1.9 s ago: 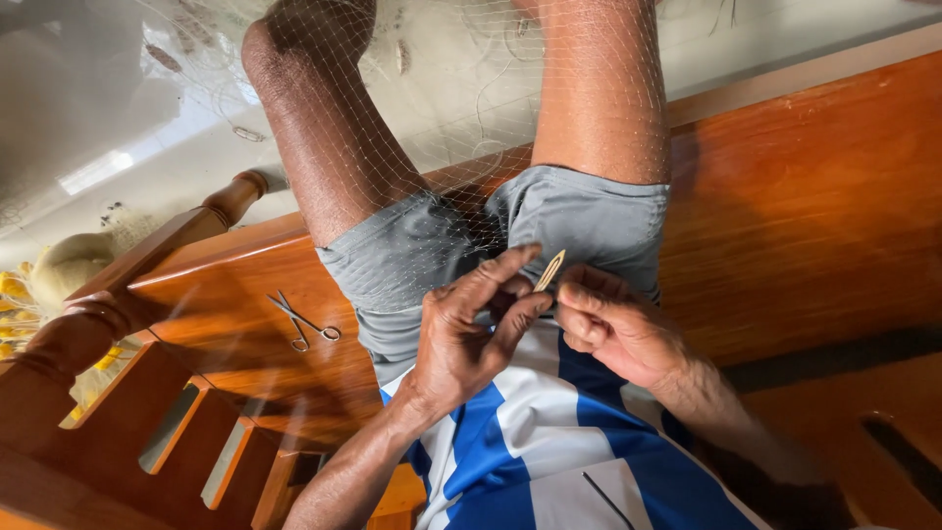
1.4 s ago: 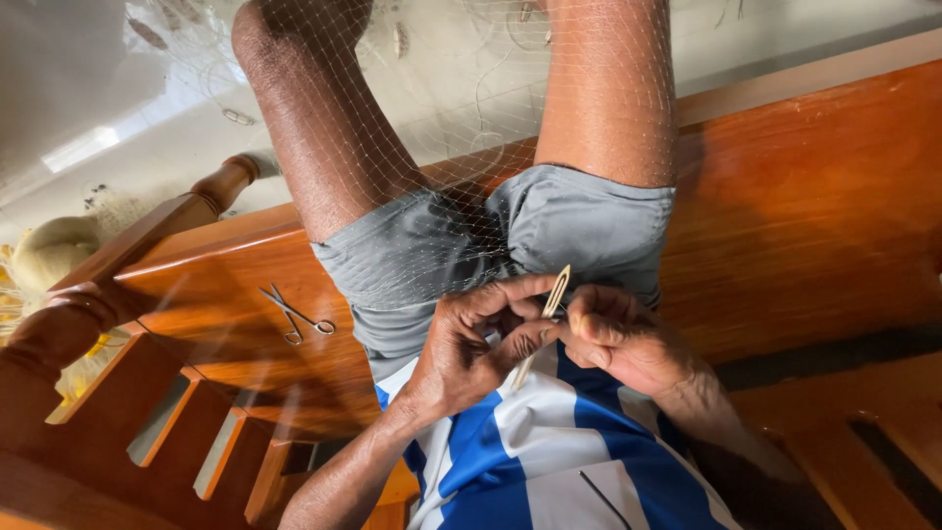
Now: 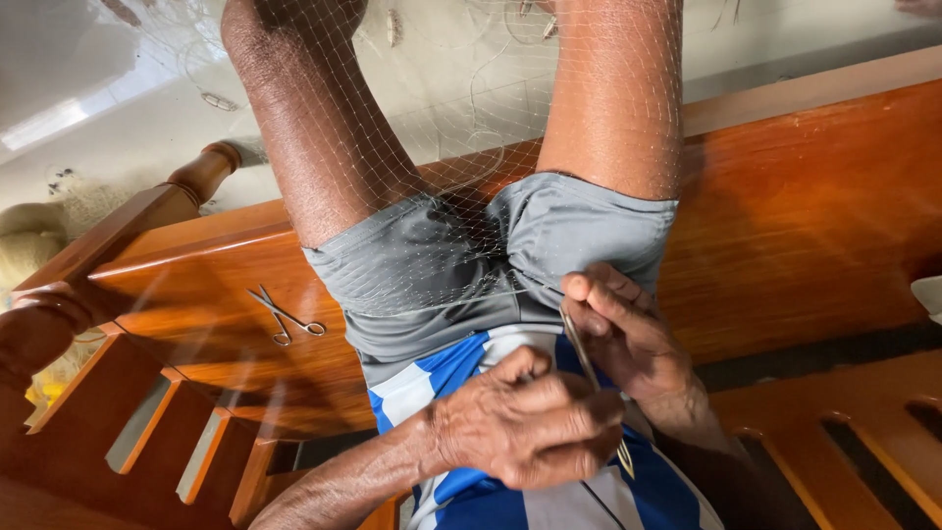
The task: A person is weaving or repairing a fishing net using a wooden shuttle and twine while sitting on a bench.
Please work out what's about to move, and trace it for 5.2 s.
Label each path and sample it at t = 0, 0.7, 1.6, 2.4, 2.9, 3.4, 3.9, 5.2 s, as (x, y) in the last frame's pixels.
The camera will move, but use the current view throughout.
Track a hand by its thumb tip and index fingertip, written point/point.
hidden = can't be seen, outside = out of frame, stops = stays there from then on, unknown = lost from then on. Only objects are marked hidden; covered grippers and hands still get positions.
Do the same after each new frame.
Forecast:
wooden netting shuttle: (593, 383) (559, 300) (588, 373) (551, 315) (531, 284) (517, 266) (514, 266) (553, 454)
fine mesh fishing net: (459, 159) (464, 158) (476, 166) (468, 175) (474, 179) (477, 182) (479, 187) (461, 177)
left hand: (601, 436)/(611, 434) (556, 310)/(563, 304) (574, 393)/(578, 393) (596, 320)/(597, 315) (581, 324)/(576, 319) (574, 301)/(565, 294) (572, 292)/(570, 281) (547, 432)/(581, 408)
right hand: (589, 292)/(593, 294) (604, 303)/(597, 298) (598, 312)/(589, 314) (655, 294)/(649, 272) (594, 320)/(592, 287) (613, 300)/(616, 289) (627, 294)/(624, 287) (560, 287)/(570, 289)

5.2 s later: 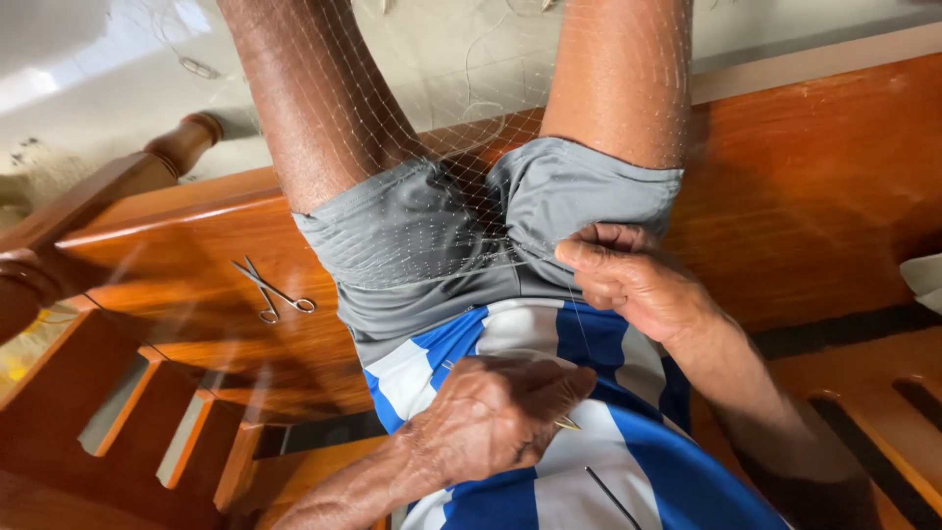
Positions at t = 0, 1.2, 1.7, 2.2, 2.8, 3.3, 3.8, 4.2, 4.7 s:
wooden netting shuttle: (559, 421) (630, 301) (584, 186) (575, 191) (588, 204) (590, 213) (650, 295) (582, 356) (492, 437)
fine mesh fishing net: (464, 135) (541, 130) (551, 120) (553, 131) (570, 136) (576, 133) (541, 135) (556, 138) (509, 180)
left hand: (552, 400)/(589, 374) (607, 307)/(643, 269) (592, 199)/(623, 199) (571, 201)/(607, 205) (585, 219)/(612, 216) (584, 224)/(615, 228) (621, 290)/(676, 280) (642, 321)/(663, 313) (515, 452)/(526, 437)
right hand: (565, 254)/(575, 255) (609, 262)/(579, 278) (625, 255)/(601, 260) (586, 280)/(561, 290) (584, 286)/(551, 298) (586, 286)/(556, 298) (572, 263)/(545, 269) (600, 294)/(568, 290) (618, 285)/(600, 311)

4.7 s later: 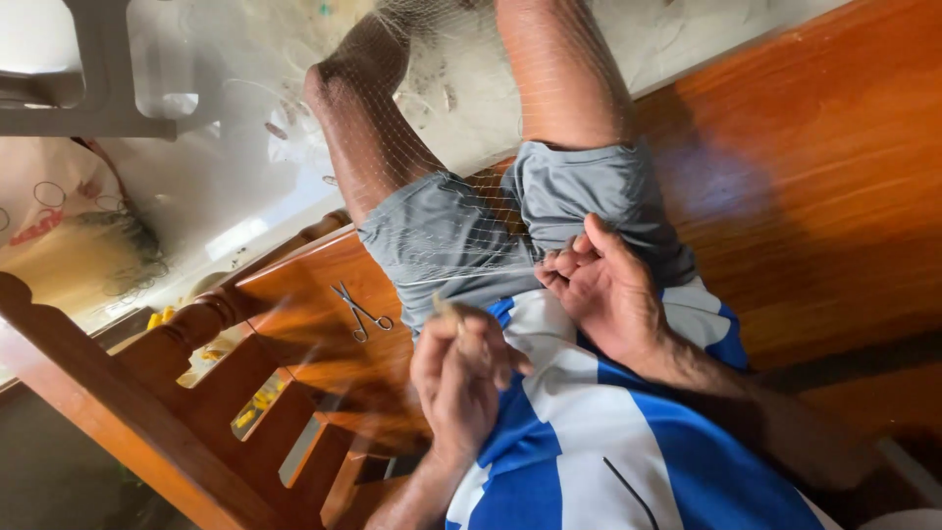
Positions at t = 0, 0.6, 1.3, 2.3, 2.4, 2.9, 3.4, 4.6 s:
wooden netting shuttle: (453, 322) (471, 386) (489, 339) (454, 371) (451, 375) (473, 378) (465, 319) (616, 439)
fine mesh fishing net: (471, 144) (458, 163) (474, 138) (451, 159) (450, 162) (458, 157) (444, 163) (429, 173)
left hand: (475, 337)/(487, 328) (508, 388)/(516, 378) (524, 352)/(537, 346) (479, 346)/(489, 347) (494, 363)/(501, 360) (506, 368)/(515, 364) (449, 333)/(463, 313) (607, 427)/(601, 460)
right hand: (594, 223)/(582, 248) (533, 256)/(525, 266) (535, 207)/(533, 219) (529, 257)/(513, 251) (528, 269)/(512, 257) (515, 253)/(499, 250) (516, 257)/(510, 252) (495, 229)/(486, 238)

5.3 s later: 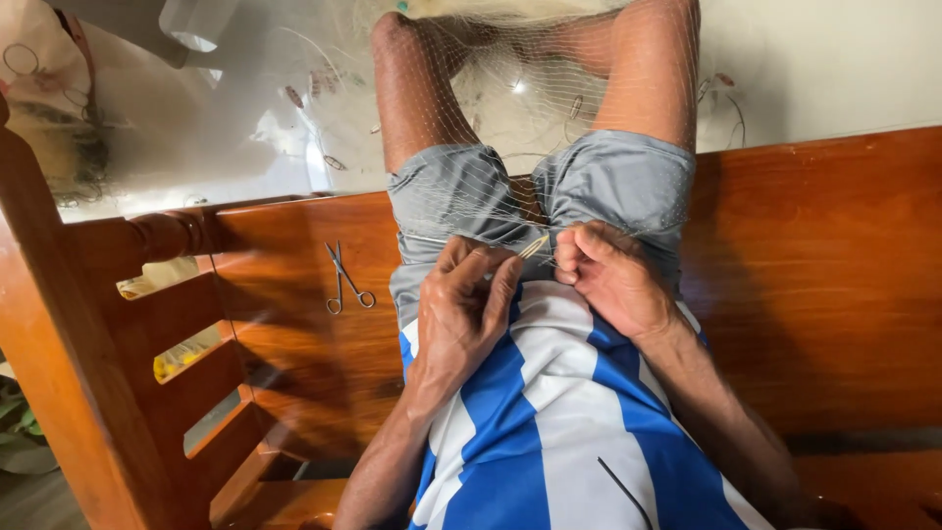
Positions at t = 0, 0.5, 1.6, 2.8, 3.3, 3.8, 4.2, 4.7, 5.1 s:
wooden netting shuttle: (524, 253) (542, 245) hidden (618, 296) (583, 291) (542, 253) (562, 243) (595, 236) (574, 214)
fine mesh fishing net: (518, 135) (519, 131) (535, 132) (525, 129) (530, 133) (530, 134) (537, 131) stops
left hand: (516, 264)/(520, 260) (527, 258)/(529, 265) (443, 181)/(451, 182) (599, 300)/(620, 271) (589, 306)/(582, 274) (531, 267)/(534, 261) (547, 255)/(552, 255) (591, 248)/(591, 239) (591, 218)/(591, 222)
right hand: (580, 232)/(564, 236) (575, 233)/(559, 237) (590, 230)/(571, 232) (646, 206)/(570, 241) (584, 229)/(569, 236) (582, 227)/(569, 231) (584, 226)/(566, 230) (579, 232)/(570, 231) (588, 221)/(571, 217)

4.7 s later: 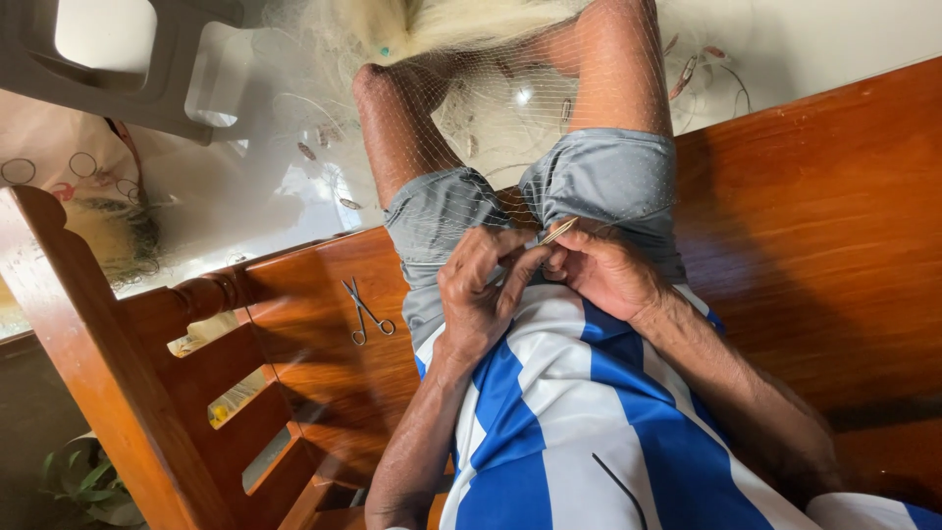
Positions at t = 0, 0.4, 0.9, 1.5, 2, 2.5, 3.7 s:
wooden netting shuttle: (548, 237) (498, 224) (518, 275) (525, 231) (524, 231) (484, 312) (731, 191)
fine mesh fishing net: (503, 144) (498, 145) (504, 147) (515, 141) (521, 143) (512, 150) (484, 155)
left hand: (546, 249)/(543, 240) (512, 225)/(515, 229) (532, 292)/(527, 296) (559, 248)/(559, 262) (564, 243)/(567, 258) (522, 307)/(535, 308) (730, 210)/(733, 230)
right hand: (559, 232)/(550, 233) (563, 221)/(547, 219) (561, 218)/(538, 213) (559, 220)/(538, 214) (557, 220)/(536, 213) (550, 219)/(532, 215) (585, 230)/(552, 204)

